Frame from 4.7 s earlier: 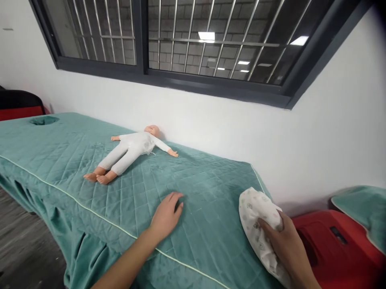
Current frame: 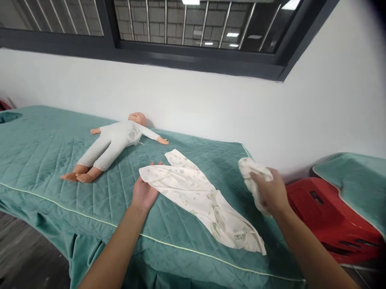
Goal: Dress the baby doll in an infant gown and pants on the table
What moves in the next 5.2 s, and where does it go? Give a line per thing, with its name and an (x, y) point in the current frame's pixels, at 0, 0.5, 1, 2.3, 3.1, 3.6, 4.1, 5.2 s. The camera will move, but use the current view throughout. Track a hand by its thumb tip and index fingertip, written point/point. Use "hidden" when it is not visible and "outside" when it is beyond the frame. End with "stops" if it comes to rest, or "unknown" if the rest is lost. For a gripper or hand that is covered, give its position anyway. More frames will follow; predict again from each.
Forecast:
white patterned infant gown: (200, 197) (200, 198) (202, 199) (207, 178) (186, 188) (189, 172) (187, 167) (187, 165)
left hand: (150, 170)/(153, 162) (150, 170)/(154, 163) (153, 183)/(149, 174) (146, 132)/(156, 125) (176, 171)/(177, 167) (181, 155)/(178, 148) (182, 151)/(178, 148) (175, 165)/(173, 158)
right hand: (246, 175)/(253, 170) (250, 181)/(254, 174) (239, 188)/(242, 176) (261, 150)/(245, 144) (190, 175)/(191, 166) (197, 160)/(204, 151) (196, 157)/(203, 151) (197, 183)/(203, 172)

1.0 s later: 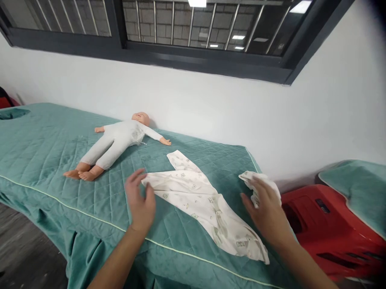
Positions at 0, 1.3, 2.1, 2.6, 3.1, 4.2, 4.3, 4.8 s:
white patterned infant gown: (204, 202) (212, 182) (188, 190) (191, 174) (189, 169) stops
left hand: (155, 183)/(151, 174) (150, 132)/(160, 125) (178, 172)/(179, 168) (183, 156)/(181, 149) (185, 152)/(180, 149) (177, 166)/(176, 159) (176, 166)/(175, 159) (159, 172)/(168, 165)
right hand: (243, 193)/(246, 180) (269, 155)/(252, 148) (192, 177)/(194, 168) (199, 162)/(207, 153) (199, 159)/(206, 153) (199, 185)/(205, 174) (200, 188)/(205, 176) (183, 172)/(187, 163)

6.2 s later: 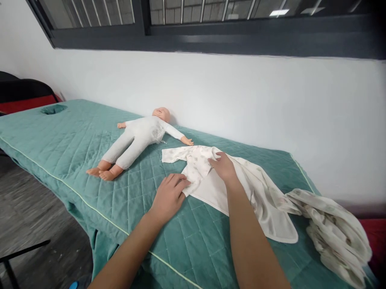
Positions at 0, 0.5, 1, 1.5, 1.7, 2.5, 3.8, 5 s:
white patterned infant gown: (235, 181) (242, 181) (244, 181) (235, 180) (235, 179) (230, 186) (221, 194) (218, 185)
left hand: (180, 189)/(191, 183) (203, 186)/(202, 185) (208, 187)/(204, 187) (170, 165)/(166, 157) (187, 172)/(193, 165) (229, 190)/(233, 182) (247, 178)/(247, 165) (167, 133)/(168, 128)
right hand: (209, 159)/(215, 153) (219, 155)/(220, 152) (215, 158)/(218, 155) (209, 153)/(207, 150) (204, 160)/(205, 149) (265, 189)/(266, 176) (301, 176)/(296, 169) (209, 155)/(211, 146)

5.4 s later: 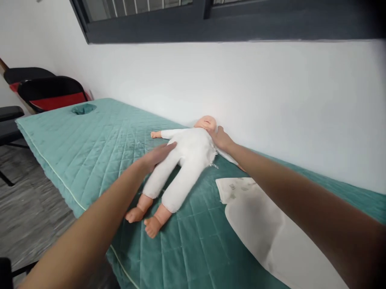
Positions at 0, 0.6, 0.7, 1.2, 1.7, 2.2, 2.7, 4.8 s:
baby doll with white cloth body: (190, 150) (291, 204) (334, 240) (376, 271) (355, 270) outside outside outside
white patterned infant gown: (277, 229) (277, 229) (277, 229) (277, 229) (245, 223) (259, 221) (260, 226) (322, 225)
left hand: (178, 143)/(178, 148) (292, 199)/(269, 178) (347, 239)/(306, 201) (353, 251)/(312, 222) (277, 210)/(272, 203) (265, 189)/(262, 192) (260, 189)/(259, 193) outside
right hand: (206, 127)/(216, 128) (301, 147)/(311, 143) (343, 169)/(352, 163) (367, 195)/(366, 189) (282, 199)/(275, 185) (301, 203)/(291, 186) (295, 207)/(291, 198) outside/(381, 228)

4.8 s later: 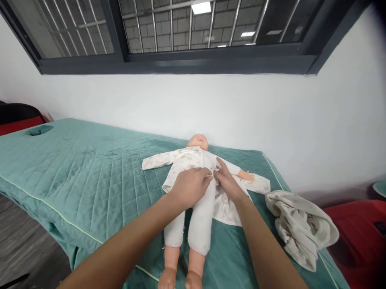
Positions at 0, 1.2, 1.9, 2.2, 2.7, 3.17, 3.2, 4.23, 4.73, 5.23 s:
baby doll with white cloth body: (196, 173) (196, 173) (196, 173) (196, 173) (196, 173) (196, 173) (196, 173) (196, 163) (195, 164) (192, 171)
white patterned infant gown: (190, 163) (185, 173) (185, 173) (183, 173) (183, 173) (184, 173) (183, 172) (223, 179) (247, 183) (225, 185)
left hand: (209, 175)/(209, 178) (163, 180)/(166, 175) (162, 193)/(164, 194) (151, 170)/(149, 158) (145, 163)/(149, 154) (140, 165)/(143, 157) (139, 166)/(143, 156) (232, 169)/(236, 166) (240, 175)/(229, 172) unknown
right hand: (213, 170)/(215, 158) (217, 168)/(220, 160) (215, 169)/(216, 161) (215, 169)/(216, 161) (215, 170)/(217, 162) (248, 174)/(249, 184) (248, 174)/(249, 184) unknown

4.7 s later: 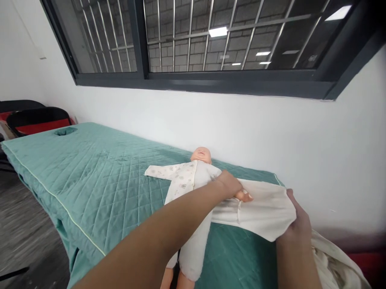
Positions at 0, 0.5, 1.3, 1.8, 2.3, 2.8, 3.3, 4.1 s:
baby doll with white cloth body: (199, 180) (196, 186) (189, 201) stops
white patterned infant gown: (253, 209) (229, 208) (200, 194) (189, 188) (189, 188) (189, 185) (217, 204) (212, 209)
crumpled white infant pants: (335, 265) (335, 265) (335, 265) (335, 265) (335, 265) (335, 265) (335, 265) (297, 250)
right hand: (281, 187)/(271, 192) (234, 185)/(230, 175) (227, 188)/(221, 180) (221, 193)/(221, 187) (206, 242)/(210, 228) (190, 213)/(194, 205) (253, 228)/(262, 226) outside/(285, 254)

